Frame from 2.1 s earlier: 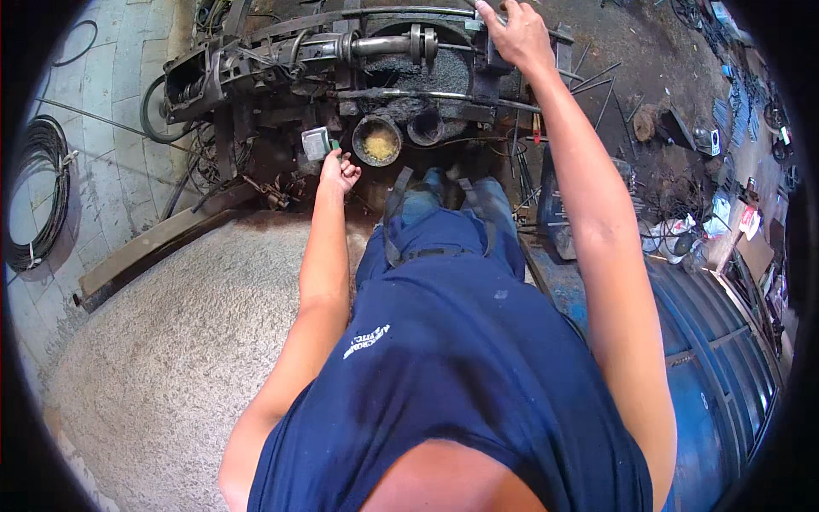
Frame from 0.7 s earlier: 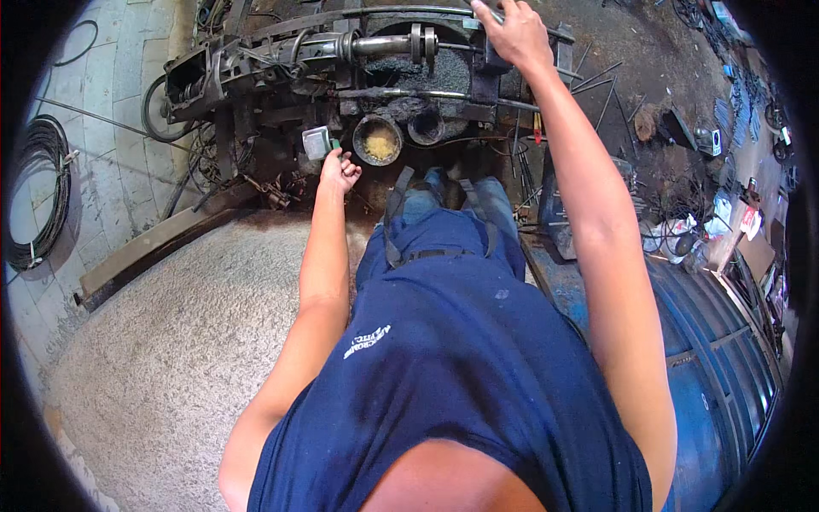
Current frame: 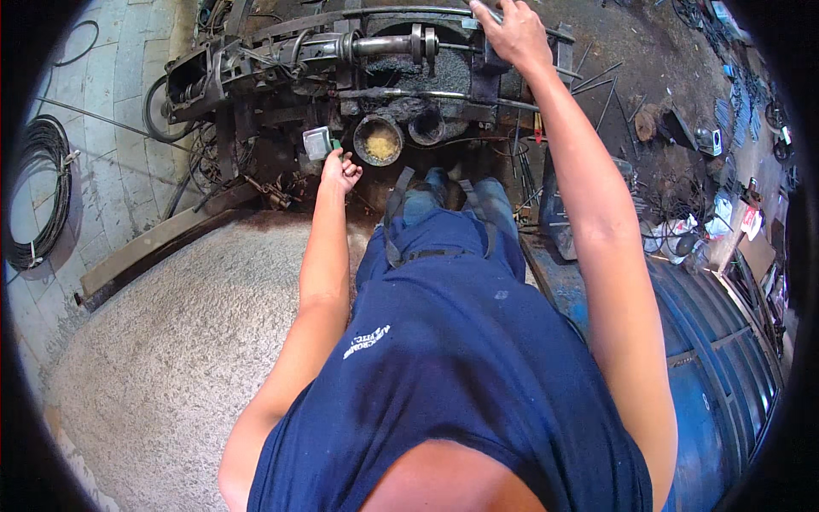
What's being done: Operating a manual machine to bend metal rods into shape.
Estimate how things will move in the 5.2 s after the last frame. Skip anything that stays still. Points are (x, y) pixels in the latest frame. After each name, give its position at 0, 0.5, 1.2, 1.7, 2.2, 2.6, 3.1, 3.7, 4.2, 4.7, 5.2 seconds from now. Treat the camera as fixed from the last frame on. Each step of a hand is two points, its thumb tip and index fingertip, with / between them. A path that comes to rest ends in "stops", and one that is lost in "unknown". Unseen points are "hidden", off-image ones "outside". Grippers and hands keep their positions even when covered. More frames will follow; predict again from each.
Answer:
right hand: (477, 6)/(504, 11) (474, 5)/(502, 12) (473, 6)/(501, 13) (473, 6)/(498, 15) (473, 11)/outside (475, 11)/outside (470, 10)/(487, 16) stops

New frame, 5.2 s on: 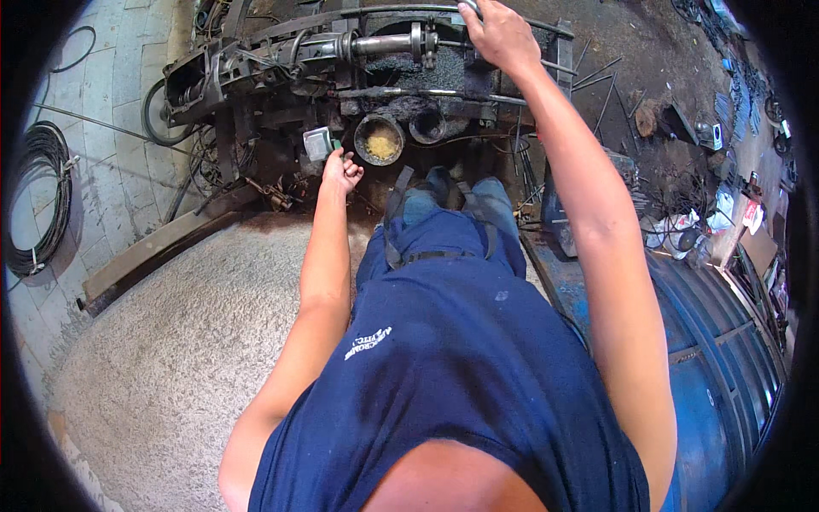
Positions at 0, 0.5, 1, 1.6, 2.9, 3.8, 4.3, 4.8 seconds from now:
thin metal rod: hidden hidden hidden hidden hidden (530, 133) (463, 120) (234, 115)
black spoked pulley wheel: (165, 110) (165, 110) (165, 110) (165, 110) (165, 110) (165, 110) (165, 110) (147, 124)
left hand: (340, 147)/(350, 154) (340, 147)/(349, 153) (337, 148)/(350, 153) (337, 148)/(350, 155) (360, 183)/(349, 188) (392, 189)/(383, 187) (345, 136)/(330, 130) (162, 110)/(157, 113)
right hand: (466, 7)/(483, 15) (464, 5)/(480, 14) (467, 6)/(483, 14) (467, 5)/(483, 14) (475, 120)/(477, 113) (547, 164)/(545, 162) (495, 153)/(491, 156) (236, 112)/(236, 126)

